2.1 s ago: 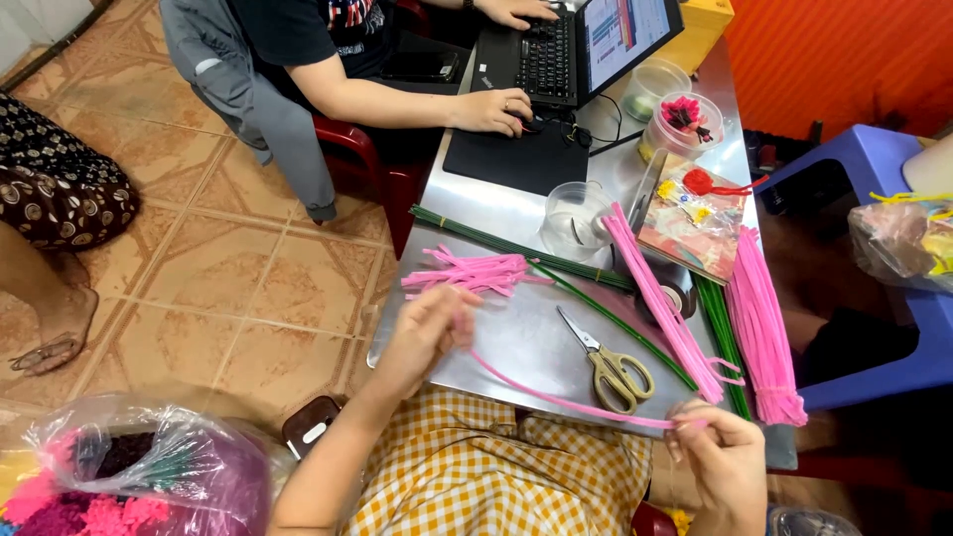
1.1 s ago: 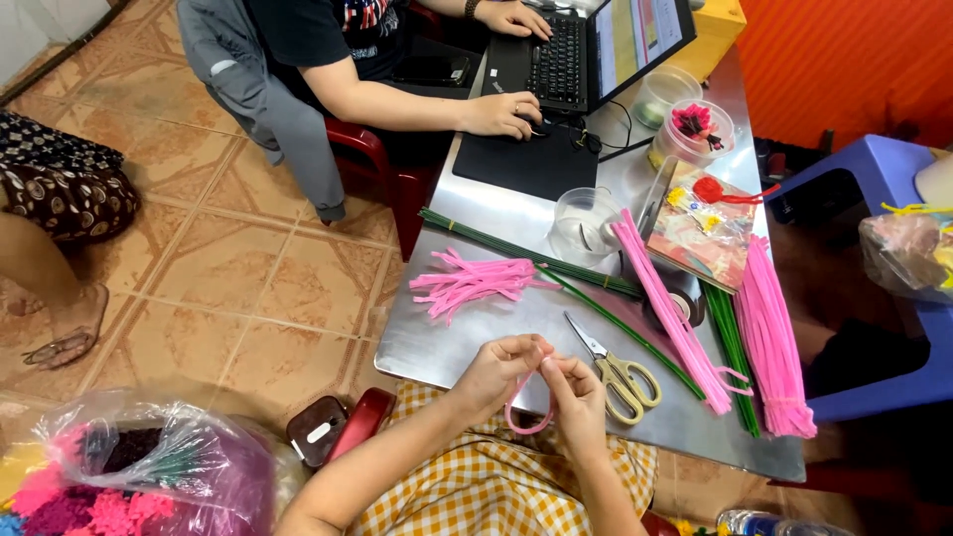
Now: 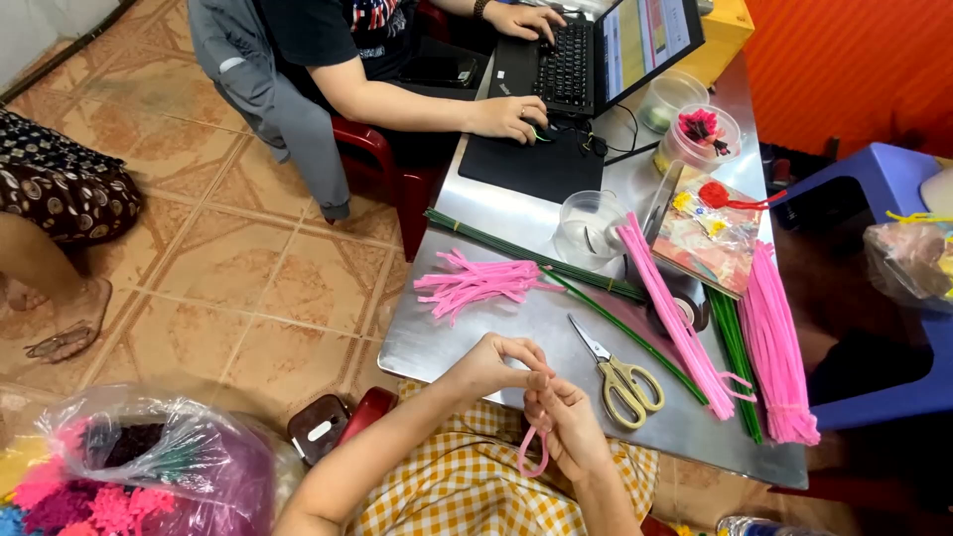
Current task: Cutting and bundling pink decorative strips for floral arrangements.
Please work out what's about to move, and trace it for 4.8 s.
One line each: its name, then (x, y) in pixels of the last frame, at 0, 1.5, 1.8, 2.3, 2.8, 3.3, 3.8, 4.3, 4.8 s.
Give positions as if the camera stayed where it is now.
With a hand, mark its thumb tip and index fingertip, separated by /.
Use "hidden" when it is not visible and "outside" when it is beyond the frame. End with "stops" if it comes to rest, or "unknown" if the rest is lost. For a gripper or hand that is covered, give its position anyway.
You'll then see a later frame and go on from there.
scissors with beige handles: (616, 375) (616, 375) (616, 375) (616, 375) (613, 370) (602, 406) (565, 410) stops
pink pipe cleaner: (533, 447) (512, 400) (521, 374) (512, 388) (522, 348) (506, 361) (503, 360) (502, 365) (536, 366)
left hand: (550, 382)/(549, 378) (515, 323)/(516, 345) (516, 320)/(528, 320) (545, 404)/(568, 384) (546, 349)/(559, 344) (537, 323)/(546, 339) (531, 311)/(550, 324) (536, 322)/(547, 341) (556, 359)/(549, 379)
right hand: (543, 382)/(531, 391) (511, 442)/(495, 426) (532, 424)/(525, 410) (569, 411)/(562, 393) (612, 393)/(637, 367) (574, 419)/(574, 411) (562, 404)/(553, 433) (564, 413)/(550, 439) (576, 407)/(551, 442)

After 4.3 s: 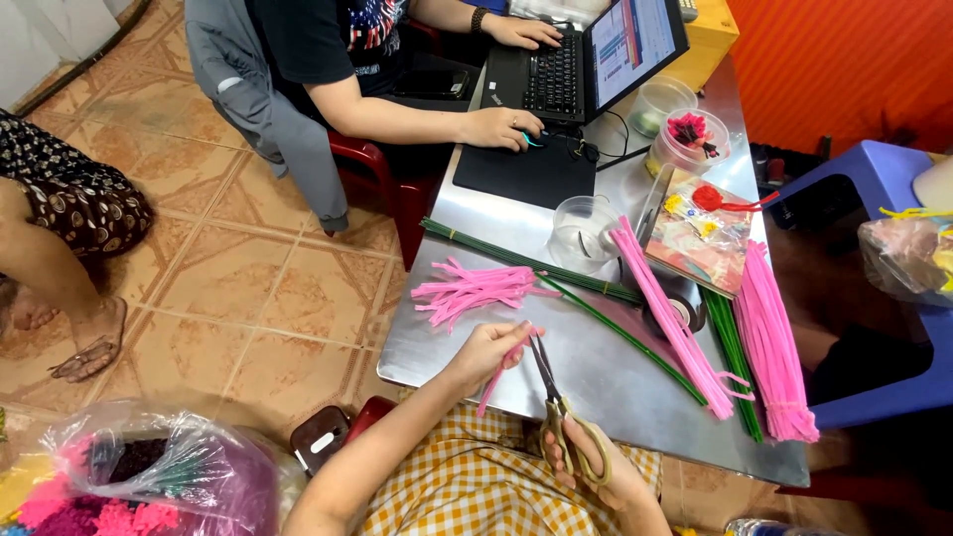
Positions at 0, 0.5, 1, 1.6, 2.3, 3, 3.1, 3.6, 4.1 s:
scissors with beige handles: (561, 415) (565, 412) (563, 415) (601, 382) (602, 374) stops
pink pipe cleaner: (499, 369) (532, 369) (542, 367) hidden hidden hidden hidden hidden hidden
pink pipe cleaner: hidden hidden hidden hidden hidden hidden hidden (650, 324) (666, 312)
left hand: (531, 326)/(542, 344) (552, 361)/(546, 381) (554, 364)/(552, 375) (528, 297)/(522, 281) (526, 321)/(514, 280) (519, 315)/(519, 298) (517, 315)/(520, 297) (517, 313)/(520, 299) (533, 321)/(536, 289)
right hand: (561, 415)/(549, 442) (573, 409)/(549, 444) (545, 417)/(559, 448) (601, 403)/(617, 404) (604, 390)/(613, 367) (648, 331)/(656, 332) (651, 328)/(659, 330) (657, 335)/(660, 332) (673, 326)/(672, 322)

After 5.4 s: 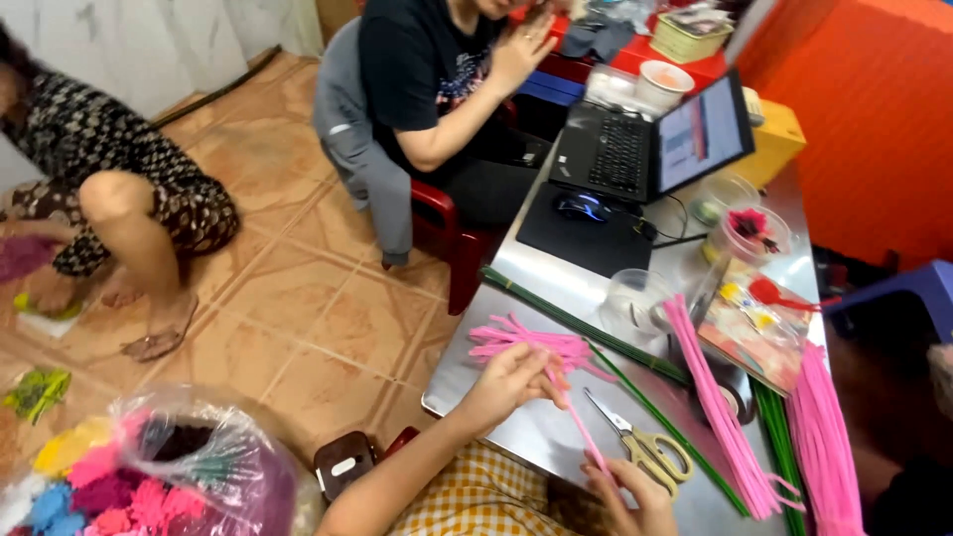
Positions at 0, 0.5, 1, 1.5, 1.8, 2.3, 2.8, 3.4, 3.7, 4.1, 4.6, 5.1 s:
pink pipe cleaner: (582, 429) (580, 394) (585, 476) (561, 465) (552, 470) (547, 470) (566, 416) (526, 489) (493, 482) (493, 466) (494, 444) (551, 461)
left hand: (545, 355)/(559, 368) (478, 311)/(504, 322) (549, 367)/(560, 369) (583, 406)/(594, 409) (575, 395)/(584, 395) (583, 397)/(592, 399) (576, 402)/(582, 408) (560, 416)/(557, 438) (544, 420)/(561, 401) (615, 481)/(618, 522) (547, 454)/(555, 397) (575, 462)/(595, 485)
right hand: (586, 477)/(584, 458) (681, 464)/(677, 450) (686, 441)/(708, 407) (583, 421)/(605, 420) (572, 419)/(574, 406) (579, 414)/(574, 429) (564, 421)/(567, 412) (593, 496)/(594, 480) (629, 466)/(630, 386) (621, 455)/(584, 398) (693, 489)/(751, 489) (567, 483)/(562, 447)

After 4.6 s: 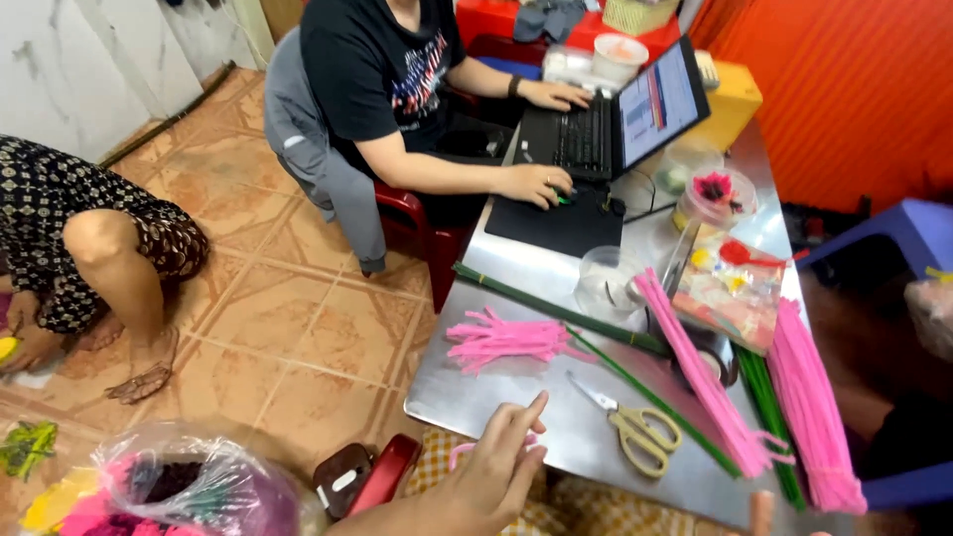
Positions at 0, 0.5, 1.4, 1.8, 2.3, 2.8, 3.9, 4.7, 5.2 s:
scissors with beige handles: (630, 423) (630, 423) (630, 423) (630, 423) (622, 426) (631, 454) (584, 477) (572, 480) (578, 485)
pink pipe cleaner: (484, 447) (544, 460) (548, 432) (534, 408) (560, 407) (516, 426) (553, 430) (515, 453) (543, 425)
left hand: (538, 454)/(543, 395) (565, 460)/(587, 482) (529, 372)/(537, 397) (555, 429)/(585, 390) (570, 403)/(565, 430) (549, 380)/(564, 381) (575, 413)/(550, 440) (573, 436)/(543, 445) (563, 427)/(554, 446)
right hand: (693, 478)/(752, 475) (563, 480)/(557, 444) (558, 453)/(551, 429) (591, 438)/(578, 416) (634, 440)/(642, 414) (628, 486)/(645, 462) (597, 477)/(561, 510) (570, 483)/(552, 505) (553, 478)/(563, 509)

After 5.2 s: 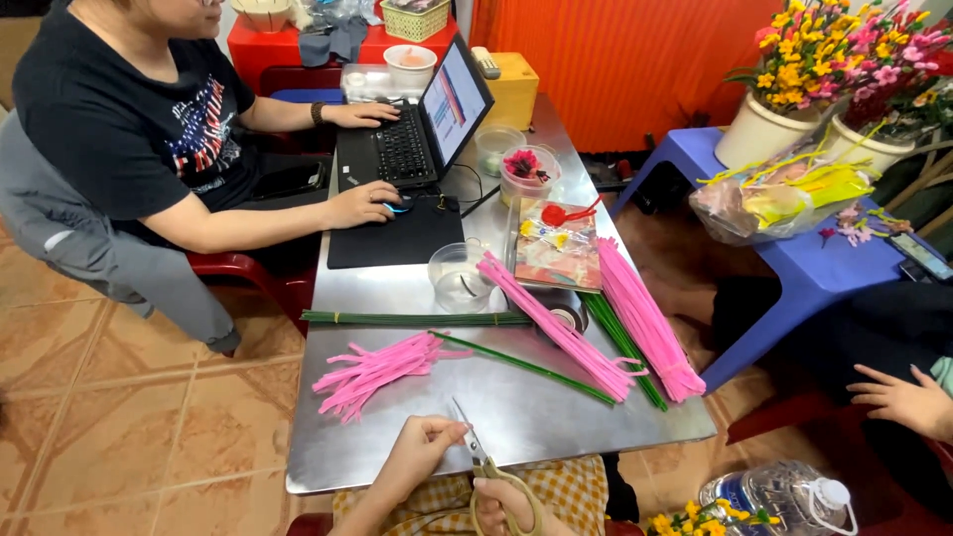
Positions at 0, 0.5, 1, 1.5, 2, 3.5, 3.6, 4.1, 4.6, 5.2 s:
scissors with beige handles: (490, 475) (522, 429) (510, 396) stops
pink pipe cleaner: hidden hidden hidden hidden (555, 328) (433, 435) (451, 466) (474, 509) (482, 493) (442, 431)
left hand: (469, 425)/(467, 446) (420, 363)/(422, 358) (450, 382)/(447, 342) unknown
right hand: (475, 477)/(493, 501) (519, 457)/(529, 438) (518, 421)/(524, 391) (541, 356)/(542, 333) (557, 328)/(560, 326) (556, 406)/(546, 399) (565, 406)/(557, 401) (492, 452)/(487, 445) (475, 458)/(482, 461) (465, 460)/(450, 453)

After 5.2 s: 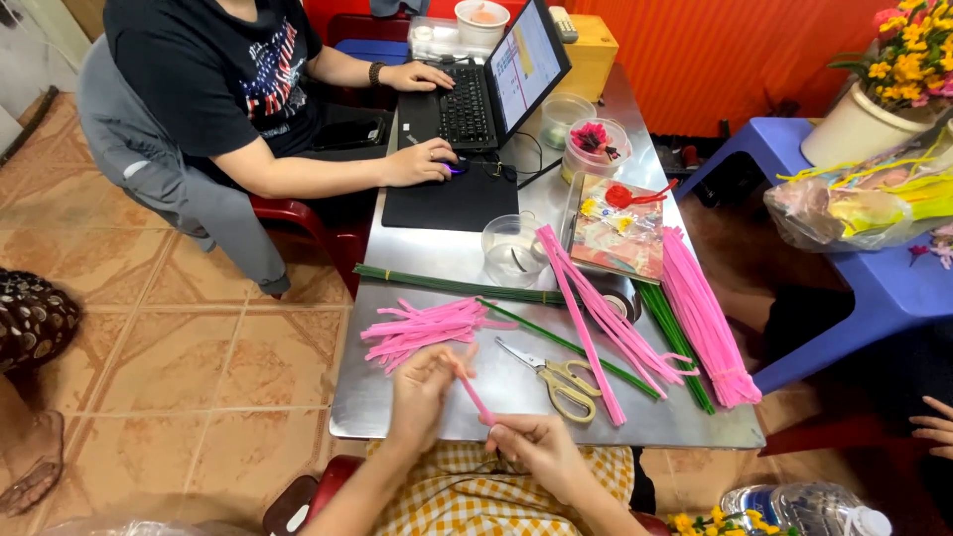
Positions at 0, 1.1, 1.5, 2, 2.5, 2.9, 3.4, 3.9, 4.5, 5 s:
scissors with beige handles: (554, 377) (554, 377) (554, 377) (552, 376) (563, 385) (573, 405) (531, 431) (532, 427) (527, 422) (534, 427)
pink pipe cleaner: (475, 398) (461, 419) (458, 415) (483, 373) (478, 362) (478, 355) (489, 363) (494, 379) (469, 398) (427, 359)
left hand: (462, 359)/(464, 374) (459, 437)/(500, 390) (492, 426)/(499, 421) (478, 381)/(495, 373) (479, 360)/(495, 370) (482, 358)/(495, 352) (489, 355)/(493, 379) (501, 368)/(497, 397) (500, 380)/(507, 398) (465, 354)/(484, 347)
right hand: (494, 429)/(479, 420) (509, 426)/(499, 408) (522, 418)/(519, 435) (562, 400)/(559, 386) (577, 401)/(588, 382) (563, 421)/(557, 439) (538, 437)/(516, 465) (545, 430)/(518, 464) (527, 429)/(526, 460) (519, 446)/(532, 454)

